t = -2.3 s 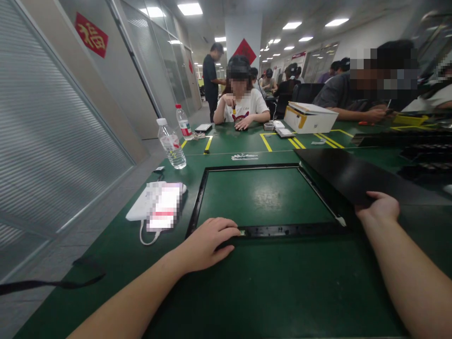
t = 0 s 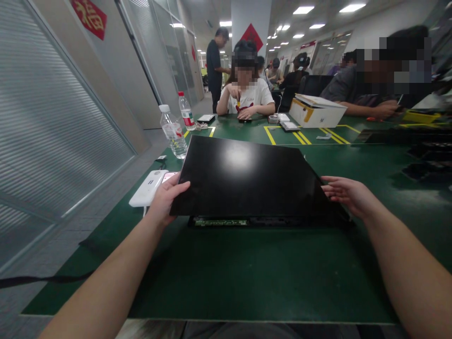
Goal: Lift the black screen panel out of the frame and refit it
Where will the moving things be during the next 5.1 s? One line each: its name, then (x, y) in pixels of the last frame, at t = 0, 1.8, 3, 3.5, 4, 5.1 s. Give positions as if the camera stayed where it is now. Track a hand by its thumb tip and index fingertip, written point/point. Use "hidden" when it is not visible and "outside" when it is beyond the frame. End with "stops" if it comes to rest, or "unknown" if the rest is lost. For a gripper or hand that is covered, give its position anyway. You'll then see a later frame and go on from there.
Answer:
black screen panel: (253, 178) (260, 186) stops
left hand: (195, 183)/(196, 171) (203, 196)/(202, 182) (209, 198)/(209, 182) stops
right hand: (326, 186)/(321, 179) (336, 179)/(329, 182) (331, 181)/(326, 185) (327, 184)/(324, 187) stops

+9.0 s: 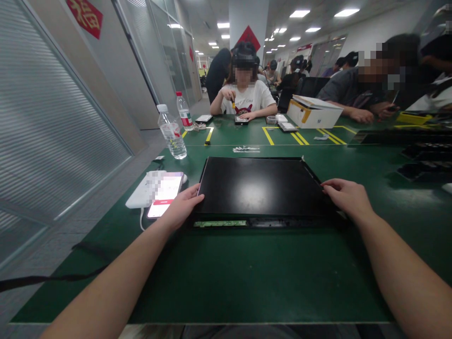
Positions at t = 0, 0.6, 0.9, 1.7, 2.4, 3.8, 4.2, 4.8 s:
left hand: (209, 196)/(211, 184) (210, 196)/(211, 184) (209, 194)/(208, 182) (205, 198)/(205, 189) (205, 198)/(205, 191) (204, 211)/(204, 196) (206, 217)/(208, 198) (206, 215)/(210, 202)

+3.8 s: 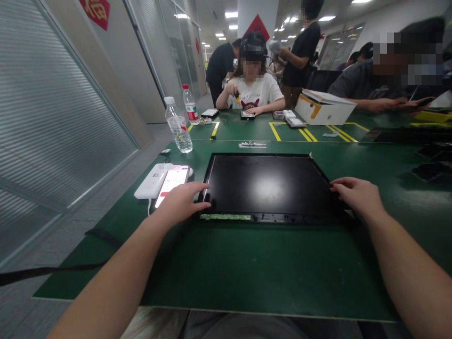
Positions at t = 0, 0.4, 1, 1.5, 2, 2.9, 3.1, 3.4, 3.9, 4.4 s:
right hand: (334, 187)/(330, 187) (334, 186)/(330, 186) (334, 186)/(330, 186) (336, 185)/(330, 184) (331, 185)/(328, 183) (324, 210)/(316, 180) (325, 212)/(316, 181) (325, 211)/(315, 180) (323, 208)/(316, 181) (328, 191)/(321, 184)

